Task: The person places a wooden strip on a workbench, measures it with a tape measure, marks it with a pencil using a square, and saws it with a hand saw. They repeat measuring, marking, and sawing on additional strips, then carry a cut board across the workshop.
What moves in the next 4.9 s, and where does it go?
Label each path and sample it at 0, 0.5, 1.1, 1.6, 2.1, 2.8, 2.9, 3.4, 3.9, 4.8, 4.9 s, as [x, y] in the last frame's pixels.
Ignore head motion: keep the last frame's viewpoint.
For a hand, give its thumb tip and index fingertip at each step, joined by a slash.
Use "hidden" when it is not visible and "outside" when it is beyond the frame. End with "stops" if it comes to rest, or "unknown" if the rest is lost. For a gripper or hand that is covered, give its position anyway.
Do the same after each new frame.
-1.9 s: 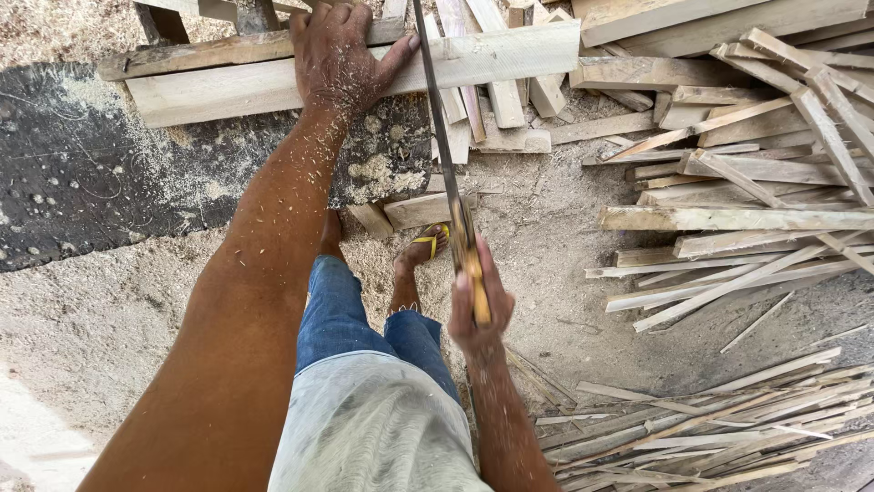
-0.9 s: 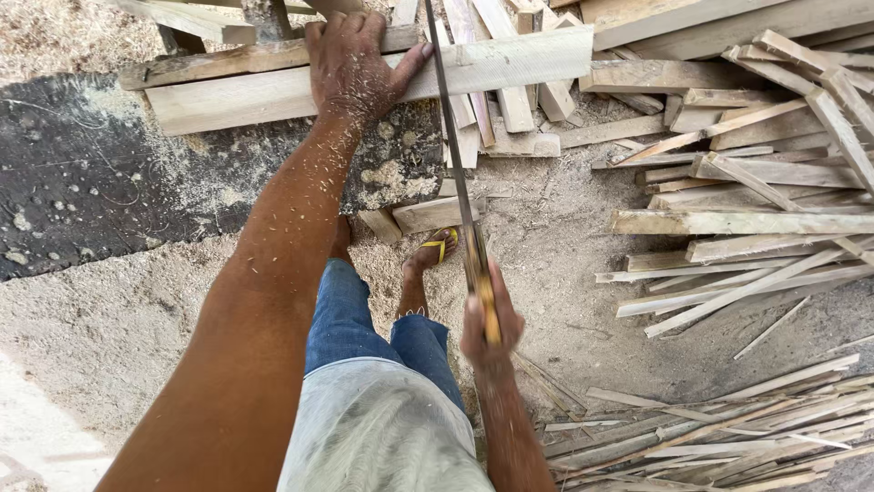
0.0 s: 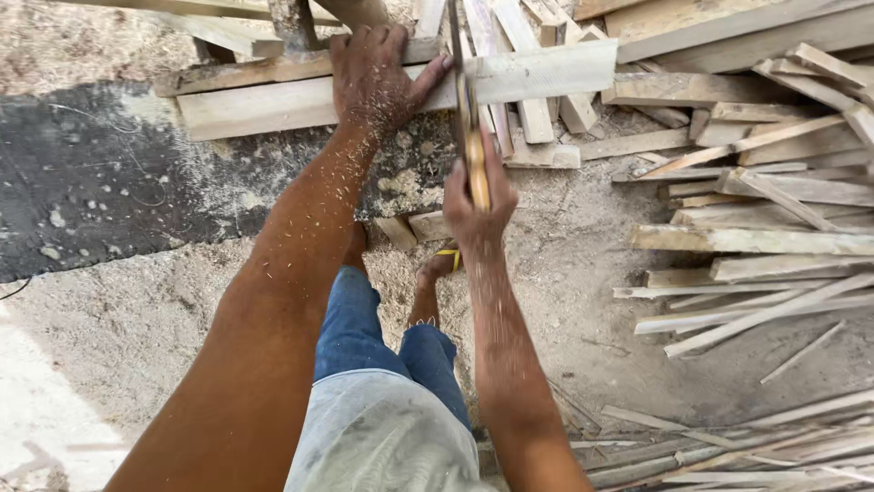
hand saw with wooden handle: [466, 102] [462, 94] [468, 148] [466, 130] [466, 112] [474, 206] [465, 128] [467, 153] [466, 170] [470, 197] [473, 212]
right hand: [464, 169]/[484, 140] [461, 159]/[482, 129] [476, 232]/[495, 200] [465, 212]/[487, 182] [466, 185]/[484, 151] [492, 321]/[513, 288] [474, 209]/[488, 175] [484, 244]/[493, 211] [484, 280]/[497, 245] [481, 314]/[509, 280] [486, 317]/[506, 285]

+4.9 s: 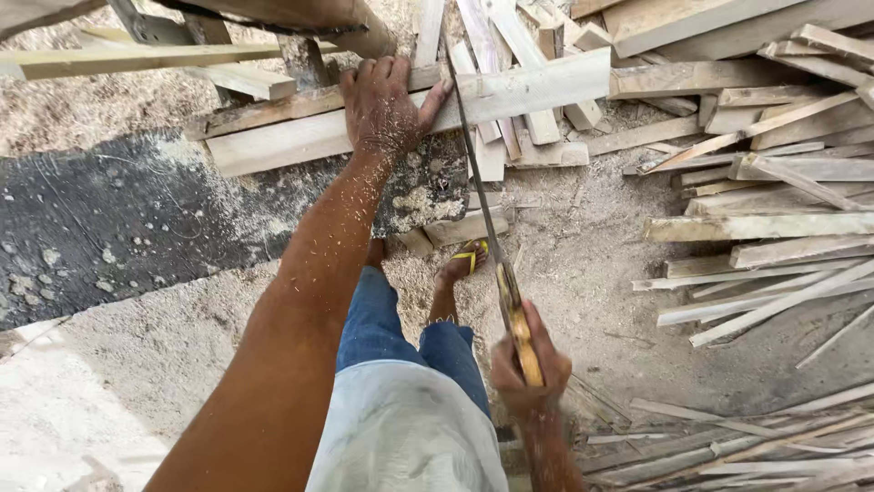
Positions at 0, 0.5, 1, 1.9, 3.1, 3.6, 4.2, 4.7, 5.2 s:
hand saw with wooden handle: [488, 221] [489, 225] [492, 239] [480, 144] [300, 267] outside outside stops
short pale wooden strip: [382, 120] [382, 121] [383, 120] [328, 125] [288, 242] [99, 282] outside outside outside
left hand: [445, 87]/[401, 63] [442, 86]/[402, 66] [444, 81]/[404, 62] [445, 82]/[405, 59] [291, 226]/[267, 208] [23, 263]/[34, 249] outside outside outside
right hand: [507, 320]/[524, 290] [501, 335]/[525, 300] [513, 359]/[534, 320] [484, 215]/[504, 183] [399, 368]/[399, 352] [142, 295]/[73, 284] [106, 192]/[37, 130] [54, 214]/[40, 173] outside

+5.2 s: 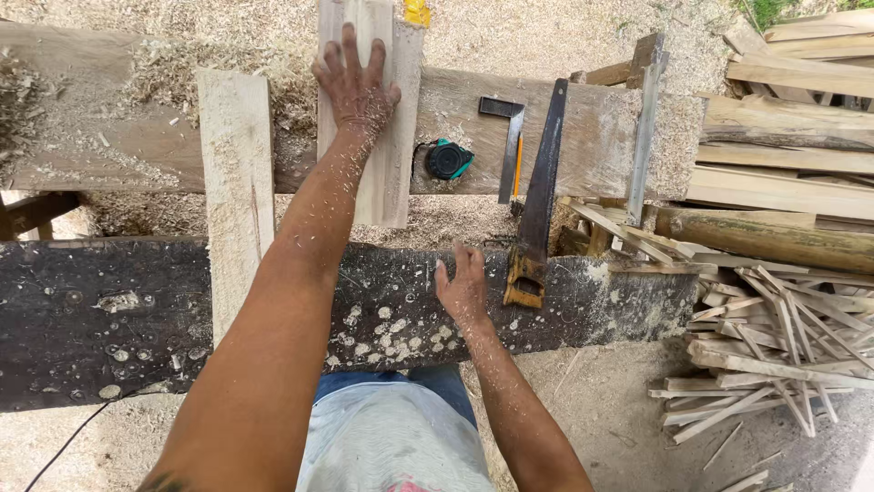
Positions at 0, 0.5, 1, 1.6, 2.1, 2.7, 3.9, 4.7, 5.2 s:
orange pencil: [518, 164] [513, 150] [454, 177] [382, 286] [510, 330] [543, 329] [434, 332] [330, 278] [352, 284]
wide pale wooden board: [239, 212] [238, 215] [243, 207] [293, 230] [397, 295] [376, 318] [355, 287] [287, 217] [299, 236]
wide pale wooden board: hidden hidden hidden [222, 274] [222, 274] [222, 274] [222, 274] [246, 236] [298, 242]
left hand: [393, 84]/[376, 29] [278, 156]/[212, 119] [273, 211]/[205, 165] [280, 225]/[287, 212] [386, 267]/[386, 260] [344, 293]/[347, 287] [328, 264]/[335, 246] [290, 314]/[216, 299] [307, 287]/[332, 291]
right hand: [440, 263]/[457, 235] [513, 170]/[525, 150] [459, 193]/[463, 187] [363, 301]/[370, 273] [478, 346]/[495, 301] [507, 344]/[531, 296] [412, 368]/[439, 299] [312, 325]/[353, 273] [322, 296]/[351, 265]

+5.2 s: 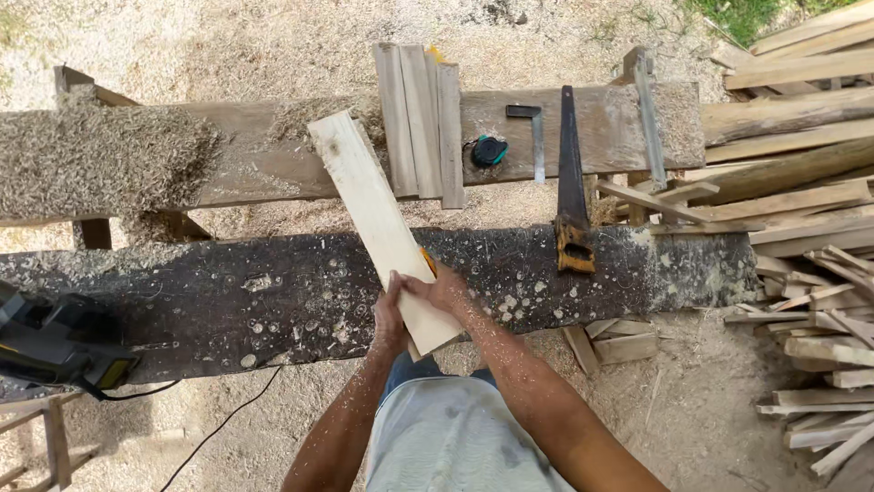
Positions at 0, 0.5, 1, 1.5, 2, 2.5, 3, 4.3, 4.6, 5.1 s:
orange pencil: [429, 261] [554, 338] [709, 446] [766, 473] [778, 424] [739, 322] hidden [850, 426] [851, 434] outside
wide pale wooden board: [384, 232] [438, 234] [617, 303] [687, 391] [691, 379] [650, 302] [622, 252] [620, 237] stops
wide pale wooden board: [384, 238] [479, 248] [671, 335] [730, 410] [726, 387] [678, 300] [627, 248] [625, 241] stops
left hand: [393, 274]/[410, 286] [467, 297]/[477, 285] [683, 354]/[680, 348] [782, 414]/[746, 410] [768, 374]/[739, 366] [741, 293]/[734, 268] [724, 296]/[722, 277] [791, 411]/[780, 403] [806, 397]/[792, 386] [846, 390]/[856, 351]
right hand: [406, 278]/[424, 260] [527, 368]/[533, 332] [677, 456]/[713, 440] [757, 464]/[740, 473] [770, 418]/[760, 431] [733, 320]/[729, 328] [696, 271]/[696, 260] [846, 416]/[833, 412] [847, 422]/[834, 422] outside

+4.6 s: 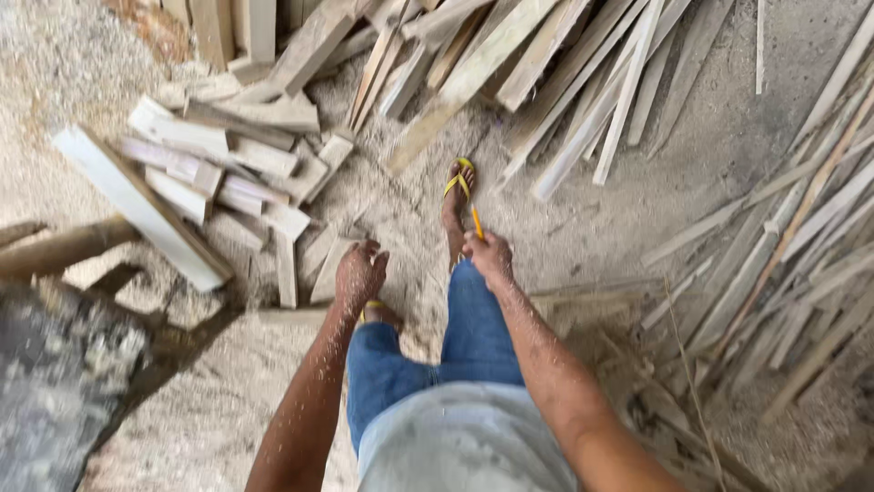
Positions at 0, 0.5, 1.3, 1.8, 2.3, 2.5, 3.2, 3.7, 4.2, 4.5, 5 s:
orange pencil: [478, 224] [538, 87] [553, 72] [557, 62] [514, 101] [510, 125] [545, 69] [345, 323] [306, 356] [274, 396] outside
long wooden strip: [478, 68] [478, 68] outside [581, 7] [565, 7] [571, 2] [505, 110] [282, 385] outside outside outside
left hand: [391, 247]/[379, 238] [480, 121]/[447, 50] [492, 132]/[477, 95] [512, 116]/[511, 120] [580, 45]/[528, 38] [567, 49]/[547, 3] [429, 250]/[428, 227] [344, 331]/[294, 297] [255, 436]/[252, 430] [237, 450]/[206, 448] outside
right hand: [458, 221]/[456, 226] [527, 77]/[521, 91] [531, 34]/[530, 61] [527, 36]/[513, 59] [492, 82]/[492, 108] [485, 103]/[484, 118] [512, 53]/[522, 102] [304, 343]/[309, 349] [320, 389]/[287, 347] [307, 410]/[264, 388] outside

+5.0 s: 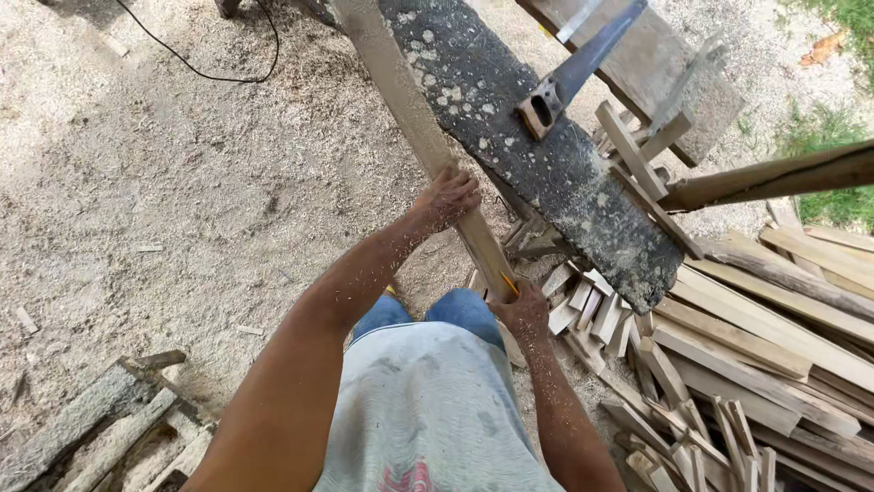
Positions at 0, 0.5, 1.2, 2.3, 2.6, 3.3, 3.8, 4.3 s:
orange pencil: [509, 284] [495, 197] [502, 129] [538, 221] [556, 256] [579, 229] [610, 356] [623, 366]
long wooden strip: [430, 150] [408, 63] [419, 49] [479, 131] [485, 147] [490, 147] [553, 217] [574, 255]
metal try square with black handle: [579, 18] [579, 18] [579, 18] [579, 18] [579, 18] [586, 160] [627, 328] [620, 343]
left hand: [436, 205]/[483, 192] [456, 129]/[466, 114] [456, 113]/[481, 95] [519, 83]/[504, 60] [571, 67]/[551, 45] [545, 201]/[542, 200] [610, 309]/[621, 290] [623, 330]/[637, 317]
right hand: [488, 305]/[511, 285] [489, 216]/[504, 204] [483, 139]/[513, 119] [533, 224]/[556, 220] [554, 255]/[567, 256] [571, 212]/[566, 215] [603, 334]/[598, 333] [628, 350]/[613, 346]

